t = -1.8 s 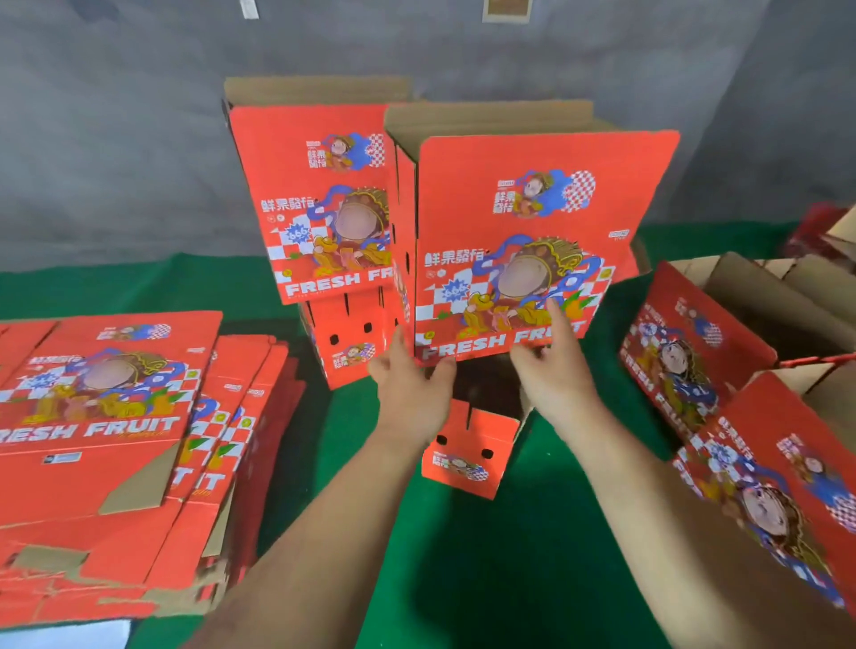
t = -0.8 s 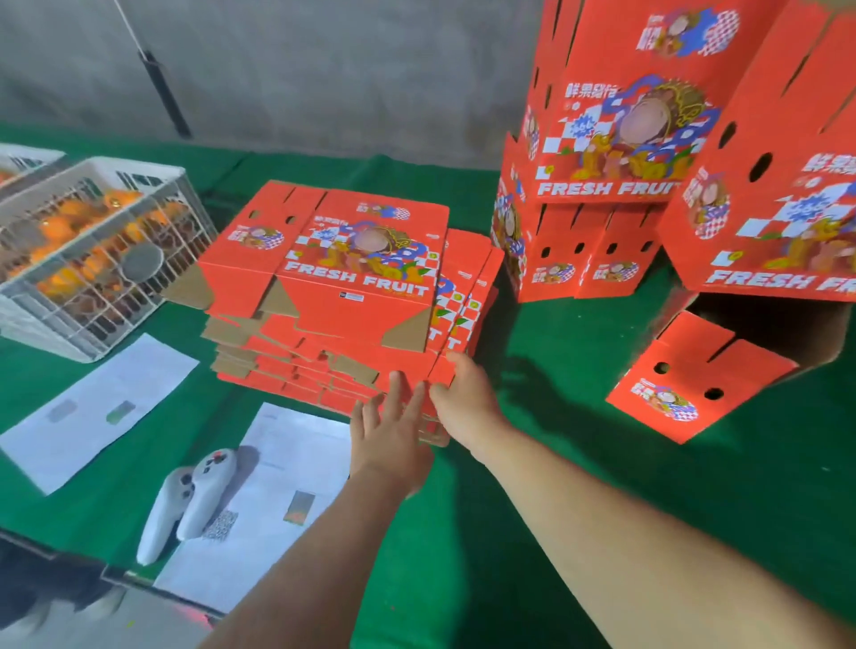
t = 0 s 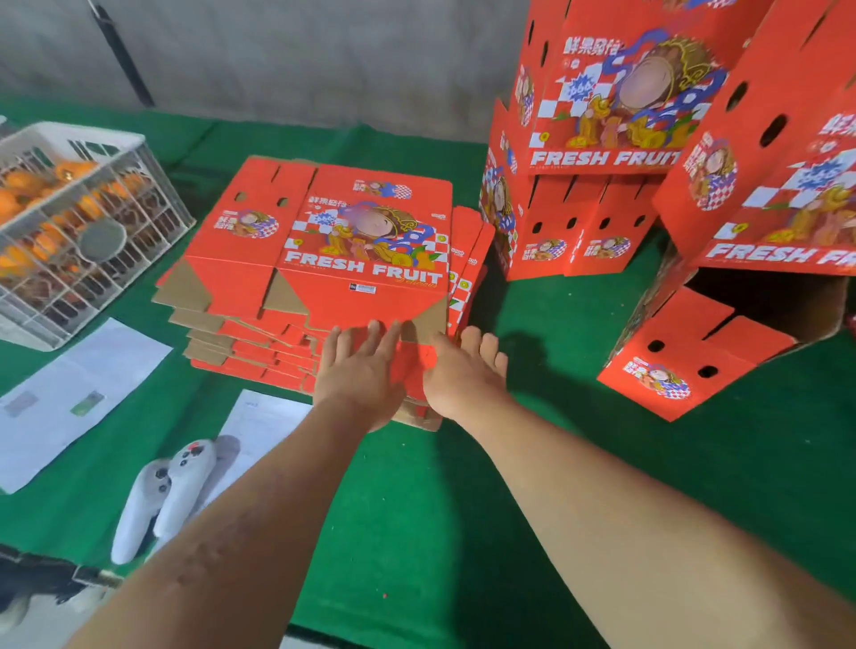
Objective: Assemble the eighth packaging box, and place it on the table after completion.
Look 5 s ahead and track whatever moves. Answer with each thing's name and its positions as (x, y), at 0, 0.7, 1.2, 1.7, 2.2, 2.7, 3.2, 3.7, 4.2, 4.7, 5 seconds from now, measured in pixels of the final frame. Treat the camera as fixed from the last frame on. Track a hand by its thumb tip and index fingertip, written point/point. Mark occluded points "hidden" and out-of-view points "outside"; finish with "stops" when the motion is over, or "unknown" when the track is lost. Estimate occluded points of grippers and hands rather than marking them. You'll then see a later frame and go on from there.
red fresh fruit cardboard box: (334, 241) (529, 362) (604, 393) (650, 391) (635, 463) (588, 434) (574, 439) (577, 432) (574, 421) (566, 430) (559, 425)
left hand: (401, 377)/(395, 316) (385, 433)/(385, 442) (507, 440)/(476, 395) (555, 469)/(526, 413) (572, 525)/(588, 489) (521, 450)/(506, 436) (490, 414)/(472, 363) (494, 441)/(520, 404) (575, 382)/(563, 304) (562, 328)/(546, 281) (582, 371)/(552, 324)
right hand: (433, 367)/(435, 340) (704, 480)/(700, 443) outside outside outside outside/(774, 414) (740, 506)/(849, 460) (620, 456)/(682, 376) (690, 487)/(787, 424) (730, 409)/(719, 423) (679, 412)/(722, 376)

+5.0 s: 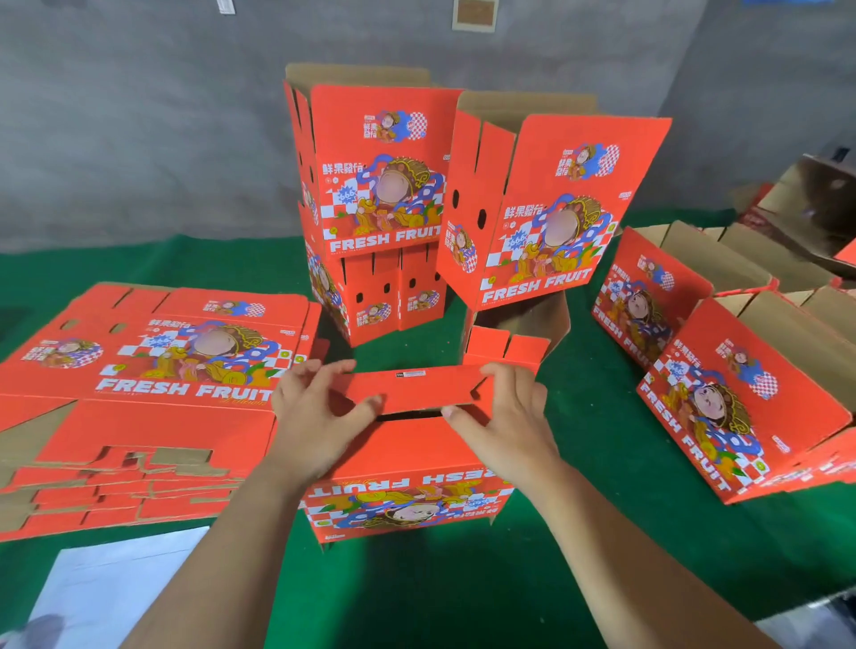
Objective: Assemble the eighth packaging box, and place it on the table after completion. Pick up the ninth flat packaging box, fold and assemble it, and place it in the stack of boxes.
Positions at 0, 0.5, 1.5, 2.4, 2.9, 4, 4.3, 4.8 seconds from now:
red fresh fruit cardboard box: (408, 455) (416, 454) (400, 365) (486, 338) (480, 310) (493, 267) stops
red fresh fruit cardboard box: (154, 375) (154, 375) (154, 375) (154, 375) (154, 375) (154, 375) (154, 375) (226, 388)
left hand: (383, 400)/(359, 371) (391, 424)/(353, 373) (351, 435)/(328, 390) (460, 401)/(441, 355) (466, 393)/(473, 345) (415, 354)/(418, 343) (376, 355)/(372, 339) (321, 452)/(326, 416)
right hand: (449, 407)/(477, 373) (433, 428)/(485, 360) (505, 393)/(509, 361) (453, 391)/(500, 337) (472, 365)/(499, 318) (427, 353)/(427, 335) (401, 363)/(399, 345) (351, 412)/(361, 406)

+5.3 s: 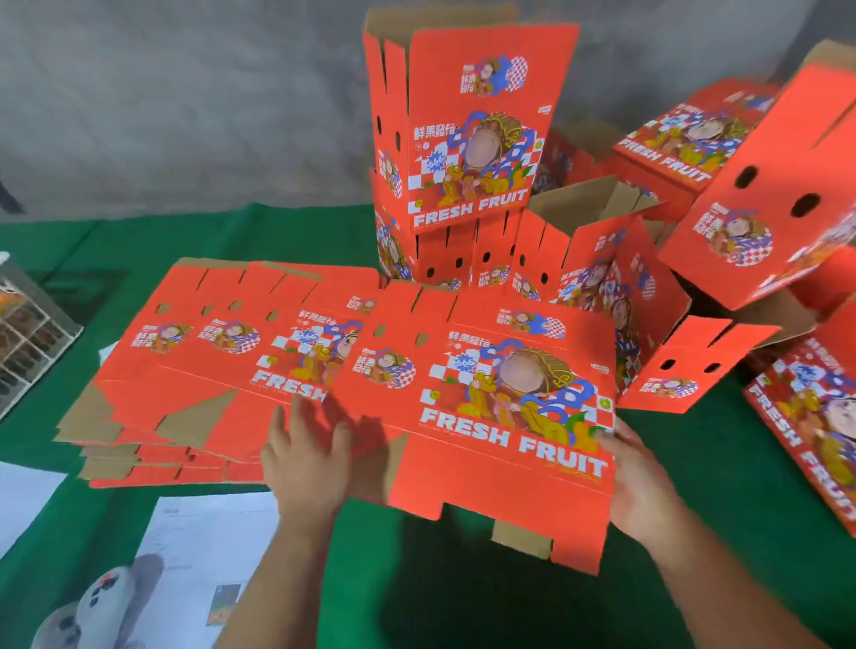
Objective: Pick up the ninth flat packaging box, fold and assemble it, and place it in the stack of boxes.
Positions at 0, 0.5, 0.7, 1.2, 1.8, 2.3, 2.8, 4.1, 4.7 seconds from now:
red fresh fruit cardboard box: (475, 408) (538, 393) (522, 400) (529, 383) (562, 356) (550, 334) (484, 358) (512, 361) (524, 393)
left hand: (347, 423)/(312, 406) (432, 378)/(407, 377) (459, 380)/(431, 364) (564, 386)/(508, 340) (544, 391)/(490, 358) (569, 428)/(554, 369) (437, 412)/(461, 364) (490, 368)/(465, 342) (458, 373)/(423, 346)
right hand: (592, 438)/(581, 417) (625, 406)/(612, 405) (600, 382)/(584, 394) (611, 375)/(591, 399) (592, 384)/(596, 367) (537, 402)/(587, 352) (573, 363)/(580, 333) (605, 314)/(596, 321) (617, 355)/(652, 292)

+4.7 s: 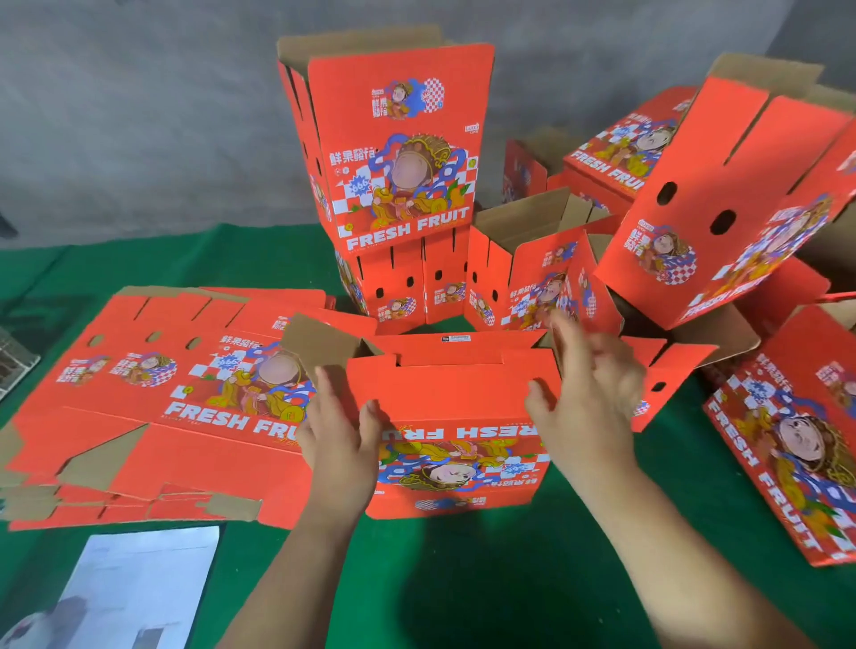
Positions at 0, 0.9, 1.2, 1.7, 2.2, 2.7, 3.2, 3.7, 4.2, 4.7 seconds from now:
red fresh fruit cardboard box: (452, 422) (434, 430) (452, 434) (448, 424) (446, 421) (452, 408) (458, 409) (457, 418) (453, 416) (451, 448)
left hand: (368, 407)/(335, 378) (367, 415)/(329, 378) (376, 423)/(336, 384) (379, 424)/(365, 381) (381, 403)/(363, 373) (393, 405)/(334, 363) (367, 410)/(364, 370) (409, 373)/(398, 368) (395, 333)/(388, 320) (421, 397)/(389, 361)
right hand: (528, 385)/(559, 318) (461, 363)/(493, 328) (489, 353)/(534, 322) (556, 328)/(544, 305) (472, 387)/(482, 361) (466, 397)/(472, 363) (466, 401)/(492, 320) (516, 380)/(516, 333) (542, 388)/(538, 384) (473, 417)/(511, 357)

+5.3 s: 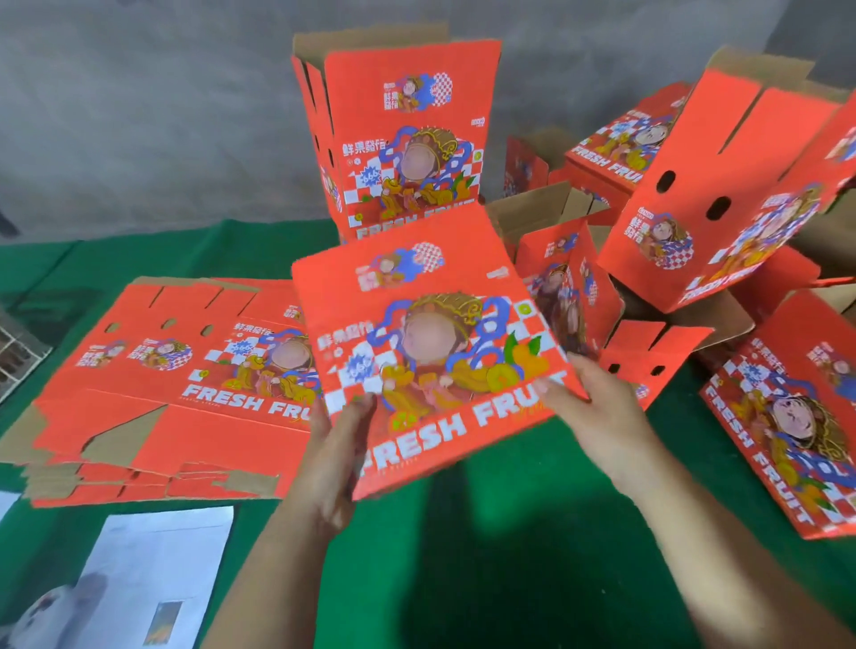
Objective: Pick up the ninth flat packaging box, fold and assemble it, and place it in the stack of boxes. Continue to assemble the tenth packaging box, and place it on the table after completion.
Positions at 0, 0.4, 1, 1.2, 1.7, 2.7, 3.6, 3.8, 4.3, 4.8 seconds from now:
red fresh fruit cardboard box: (435, 351) (523, 451) (706, 448) (765, 435) (712, 421) stops
red fresh fruit cardboard box: (234, 385) (234, 385) (234, 385) (234, 385) (234, 385) (451, 409) (460, 444) (448, 429) (444, 385) (403, 350)
left hand: (377, 405)/(357, 384) (433, 506)/(404, 452) (529, 447)/(558, 464) (525, 464)/(536, 458) (409, 402)/(418, 387) (320, 413)/(285, 400) (319, 379)/(356, 381) (300, 375)/(337, 362) (503, 431)/(455, 403) (420, 420)/(432, 421)
right hand: (538, 387)/(532, 370) (530, 492)/(624, 449) (611, 478)/(622, 445) (674, 451)/(696, 393) (413, 452)/(416, 372) (547, 429)/(529, 418) (559, 393)/(544, 402) (561, 402)/(553, 415) (536, 390)/(509, 420) (455, 426)/(435, 433)

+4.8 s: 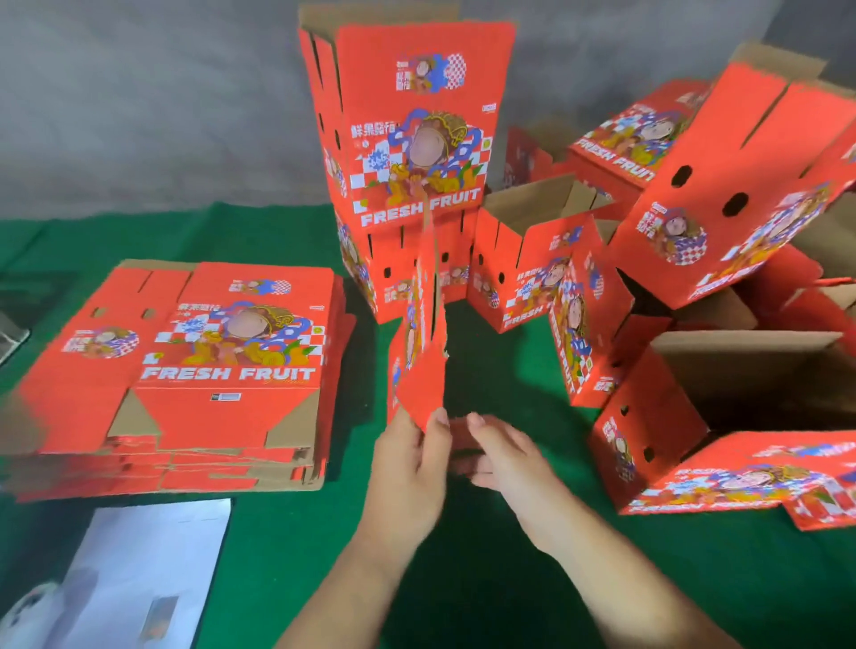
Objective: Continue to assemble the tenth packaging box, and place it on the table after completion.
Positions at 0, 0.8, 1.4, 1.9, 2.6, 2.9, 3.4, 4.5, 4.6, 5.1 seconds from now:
red fresh fruit cardboard box: (421, 341) (430, 380) (442, 391) (435, 385) (443, 396) (445, 393) (441, 387) (450, 391) (452, 390) (433, 345)
left hand: (440, 413)/(452, 415) (327, 360)/(329, 347) (357, 367)/(334, 348) (370, 393)/(304, 349) (354, 408)/(370, 382) (395, 373)/(376, 313) (393, 346)/(360, 295) (359, 330)/(373, 340) (330, 327)/(372, 352) (363, 396)/(344, 377)
right hand: (470, 419)/(449, 427) (534, 316)/(521, 316) (575, 362)/(594, 310) (552, 375)/(598, 337) (460, 388)/(482, 316) (469, 384)/(473, 319) (502, 394)/(499, 369) (527, 328)/(561, 307) (557, 322)/(571, 312) (532, 389)/(562, 324)

